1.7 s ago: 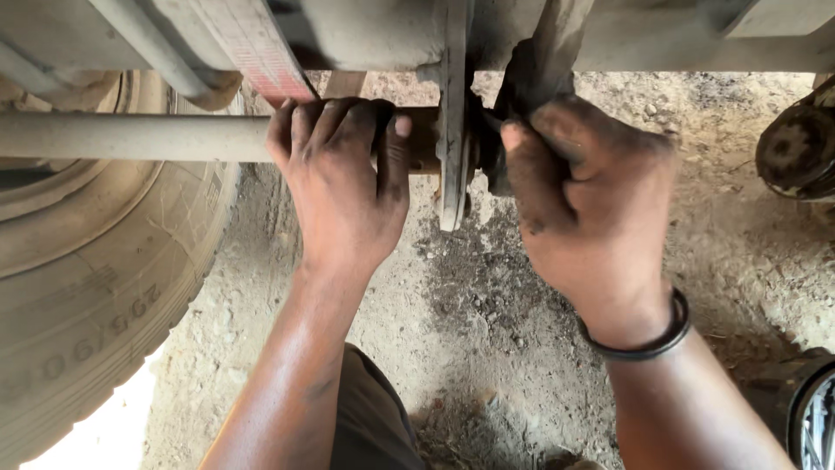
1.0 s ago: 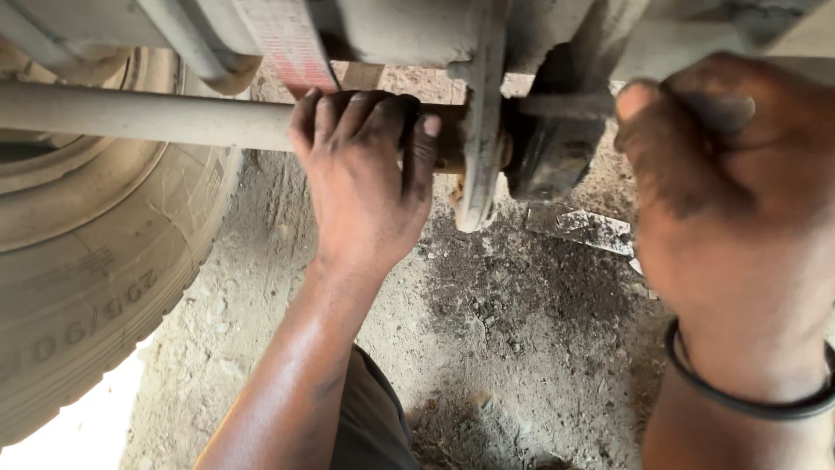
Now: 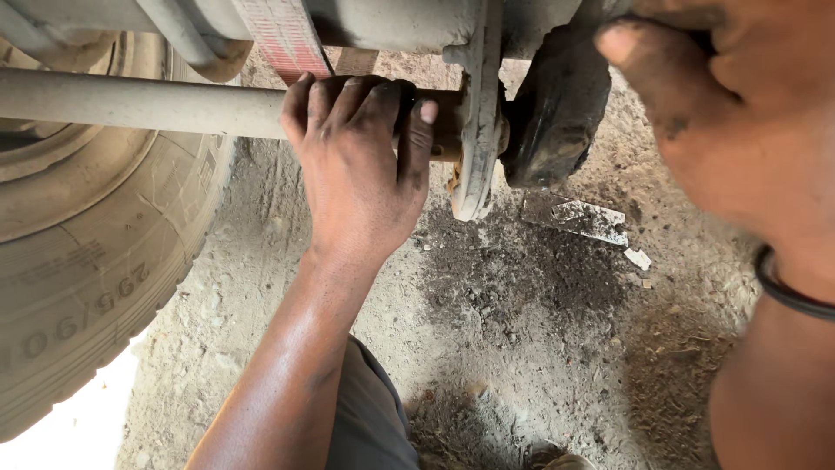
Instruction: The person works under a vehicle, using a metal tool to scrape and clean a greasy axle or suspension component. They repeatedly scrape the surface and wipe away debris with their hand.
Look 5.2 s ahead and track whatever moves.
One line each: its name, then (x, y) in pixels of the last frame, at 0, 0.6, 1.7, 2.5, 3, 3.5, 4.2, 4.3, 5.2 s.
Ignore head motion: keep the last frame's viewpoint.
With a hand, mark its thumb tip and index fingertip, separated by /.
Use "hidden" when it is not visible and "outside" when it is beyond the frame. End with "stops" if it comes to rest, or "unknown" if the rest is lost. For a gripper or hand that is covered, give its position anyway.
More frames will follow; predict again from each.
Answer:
flat metal scraper blade: (589, 112) (596, 113) (576, 75) (553, 108) (546, 86) (536, 93) (569, 108) (568, 111) (552, 106)
right hand: (615, 66)/(629, 86) (623, 120)/(636, 176) (629, 63)/(640, 97) (573, 77)/(603, 133) (581, 50)/(603, 108) (553, 39)/(575, 99) (632, 147)/(623, 214) (597, 138)/(594, 201) (611, 122)/(606, 173)

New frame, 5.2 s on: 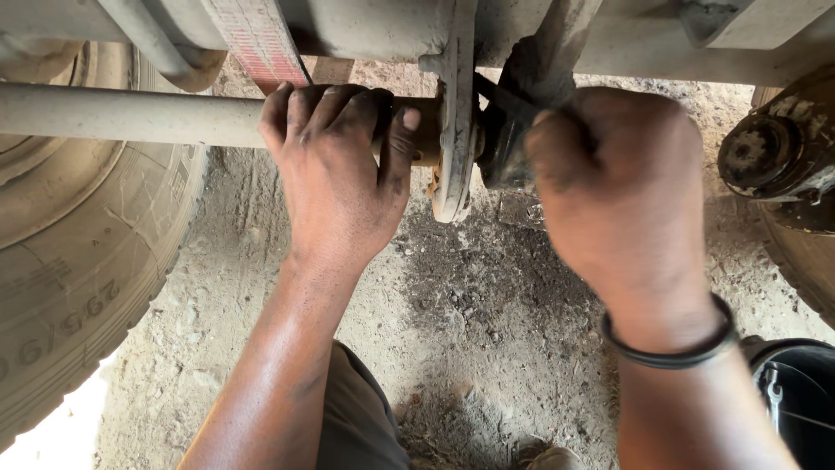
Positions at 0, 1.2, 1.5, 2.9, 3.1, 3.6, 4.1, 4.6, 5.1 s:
flat metal scraper blade: (522, 110) (533, 105) (523, 99) (532, 80) (524, 78) (502, 84) (496, 82) (510, 82) (582, 142)
left hand: (403, 112)/(384, 113) (400, 111)/(380, 113) (399, 110)/(380, 113) (402, 112)/(375, 123) (401, 114)/(375, 125) (403, 115)/(377, 118) (400, 117)/(377, 121) (395, 120)/(376, 128) (401, 117)/(380, 127)
right hand: (576, 123)/(574, 170) (529, 89)/(520, 112) (517, 86)/(507, 108) (530, 74)/(533, 108) (529, 86)/(546, 123) (493, 16)/(506, 68) (519, 58)/(527, 89) (508, 74)/(510, 84) (586, 179)/(590, 151)

